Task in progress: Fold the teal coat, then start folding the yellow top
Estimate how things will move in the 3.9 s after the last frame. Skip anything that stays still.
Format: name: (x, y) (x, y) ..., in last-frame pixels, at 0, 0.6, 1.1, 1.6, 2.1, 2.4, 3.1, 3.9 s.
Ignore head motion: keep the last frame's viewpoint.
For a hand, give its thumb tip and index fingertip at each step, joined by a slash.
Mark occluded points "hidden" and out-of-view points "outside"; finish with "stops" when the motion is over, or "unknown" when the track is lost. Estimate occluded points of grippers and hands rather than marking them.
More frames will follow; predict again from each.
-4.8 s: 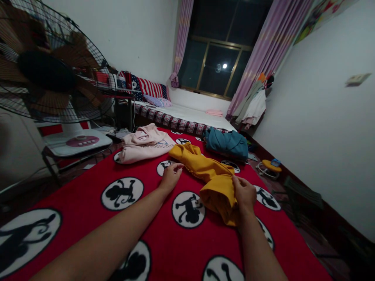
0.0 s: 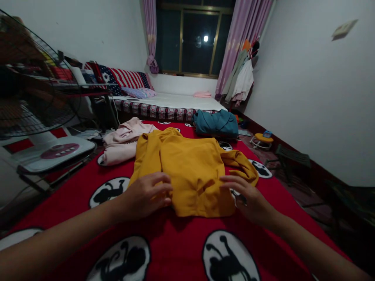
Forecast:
yellow long-sleeved top: (189, 170) (186, 155) (181, 186) (183, 198) (184, 196) (184, 196) (181, 181) (180, 176)
left hand: (168, 197)/(173, 192) (140, 171)/(152, 168) unknown
right hand: (238, 197)/(221, 188) (239, 163)/(233, 160) (245, 212)/(240, 218) (241, 162)/(246, 158) unknown

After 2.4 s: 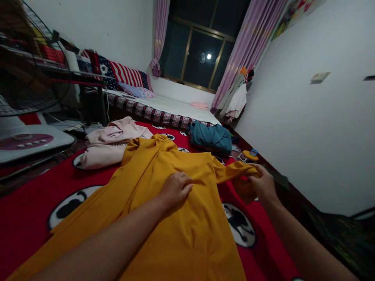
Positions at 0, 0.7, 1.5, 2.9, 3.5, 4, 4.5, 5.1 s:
yellow long-sleeved top: (171, 215) (170, 195) (169, 190) (171, 218) (169, 210) (176, 211) (175, 207) (172, 208)
left hand: (192, 185)/(193, 184) (208, 222)/(206, 223) (196, 241)/(197, 237) (191, 193)/(189, 180) outside/(184, 275) outside (196, 190)/(196, 178) (196, 190)/(196, 174)
right hand: (248, 176)/(245, 165) (218, 175)/(220, 179) (212, 166)/(215, 160) (226, 242)/(217, 228) (225, 243)/(231, 245) (239, 255)/(241, 261) (219, 161)/(215, 160) (218, 160)/(220, 159)

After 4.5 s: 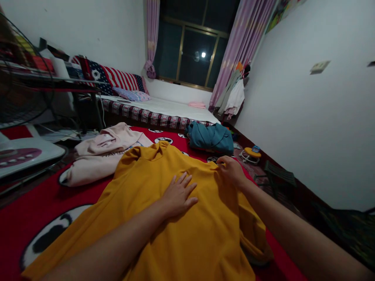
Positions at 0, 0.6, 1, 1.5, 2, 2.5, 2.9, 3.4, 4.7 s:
yellow long-sleeved top: (176, 220) (173, 221) (175, 219) (172, 223) (169, 222) (167, 223) (171, 226) (174, 227) (175, 226)
left hand: (197, 199)/(197, 185) (198, 199)/(196, 180) (196, 186)/(193, 173) (182, 175)/(183, 166) (132, 162)/(135, 155) (110, 194)/(110, 192) (128, 106)/(133, 106) (158, 187)/(169, 173) (137, 188)/(131, 175)
right hand: (221, 164)/(216, 163) (219, 162)/(221, 161) (200, 165)/(196, 158) (189, 177)/(191, 166) (185, 182)/(188, 172) (185, 183)/(188, 173) (191, 180)/(186, 177) (165, 207)/(168, 211) (225, 161)/(230, 167)

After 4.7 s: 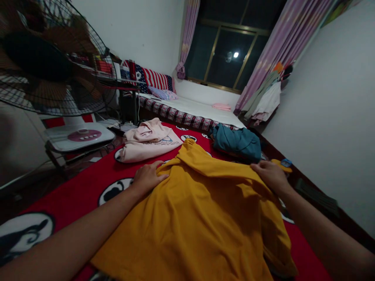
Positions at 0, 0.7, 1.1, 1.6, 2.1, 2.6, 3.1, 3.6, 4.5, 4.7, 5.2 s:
yellow long-sleeved top: (196, 215) (188, 213) (203, 215) (208, 214) (197, 210) (189, 202) (197, 208) (221, 211) (218, 202) (216, 202) (212, 231)
left hand: (167, 175)/(162, 163) (135, 214)/(146, 201) (173, 217)/(184, 198) (172, 176)/(175, 174) (158, 202)/(165, 198) (157, 187)/(160, 182) (164, 194)/(169, 186) (220, 260)/(219, 253) (211, 192)/(207, 173) (212, 190)/(206, 173) (205, 185)/(204, 173)
right hand: (251, 167)/(256, 174) (204, 161)/(205, 155) (214, 149)/(217, 152) (227, 154)/(227, 161) (194, 153)/(201, 151) (192, 142)/(193, 146) (202, 144)/(202, 148) (223, 171)/(229, 176) (215, 151)/(216, 149) (203, 153)/(204, 147) (201, 166)/(201, 159)

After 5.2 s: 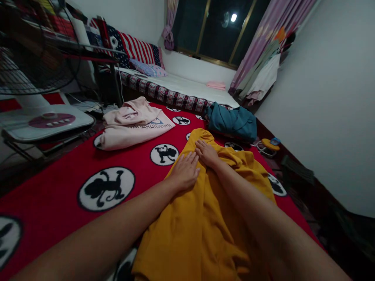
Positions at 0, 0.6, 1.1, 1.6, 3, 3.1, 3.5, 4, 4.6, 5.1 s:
yellow long-sleeved top: (208, 209) (210, 213) (209, 207) (211, 208) (208, 205) (208, 206) (209, 207) (214, 201) (211, 197) (212, 196)
left hand: (200, 168)/(199, 156) (200, 170)/(202, 158) (200, 170)/(202, 160) (200, 170)/(202, 160) (185, 158)/(192, 144) (185, 158)/(193, 147) (216, 166)/(221, 151) (222, 178)/(219, 179) (228, 174)/(226, 174) (207, 163)/(202, 150)
right hand: (196, 149)/(195, 142) (209, 175)/(203, 171) (252, 171)/(250, 165) (279, 176)/(279, 170) (236, 165)/(238, 158) (235, 165)/(237, 157) (231, 164)/(232, 159) (233, 157)/(228, 160) (215, 154)/(219, 147) (234, 155)/(234, 159)

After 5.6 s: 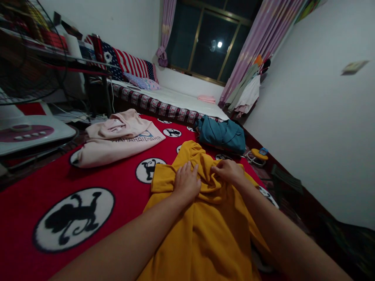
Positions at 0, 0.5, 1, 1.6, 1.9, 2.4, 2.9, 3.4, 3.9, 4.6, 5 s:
yellow long-sleeved top: (202, 217) (203, 214) (204, 221) (202, 217) (200, 215) (200, 215) (199, 212) (199, 210) (199, 205) (201, 205) (198, 214)
left hand: (199, 179)/(197, 165) (199, 180)/(198, 166) (212, 180)/(208, 184) (208, 165)/(196, 167) (205, 159)/(210, 149) (194, 174)/(198, 174) (203, 174)/(205, 174) (199, 174)/(202, 163) (199, 174)/(202, 166) (199, 176)/(203, 166) (198, 174)/(201, 164)
right hand: (212, 167)/(216, 172) (233, 170)/(232, 170) (225, 188)/(213, 186) (232, 172)/(235, 179) (237, 168)/(237, 171) (226, 186)/(223, 189) (214, 180)/(210, 171) (214, 164)/(214, 170) (196, 151)/(198, 146) (192, 147)/(191, 145) (208, 166)/(203, 165)

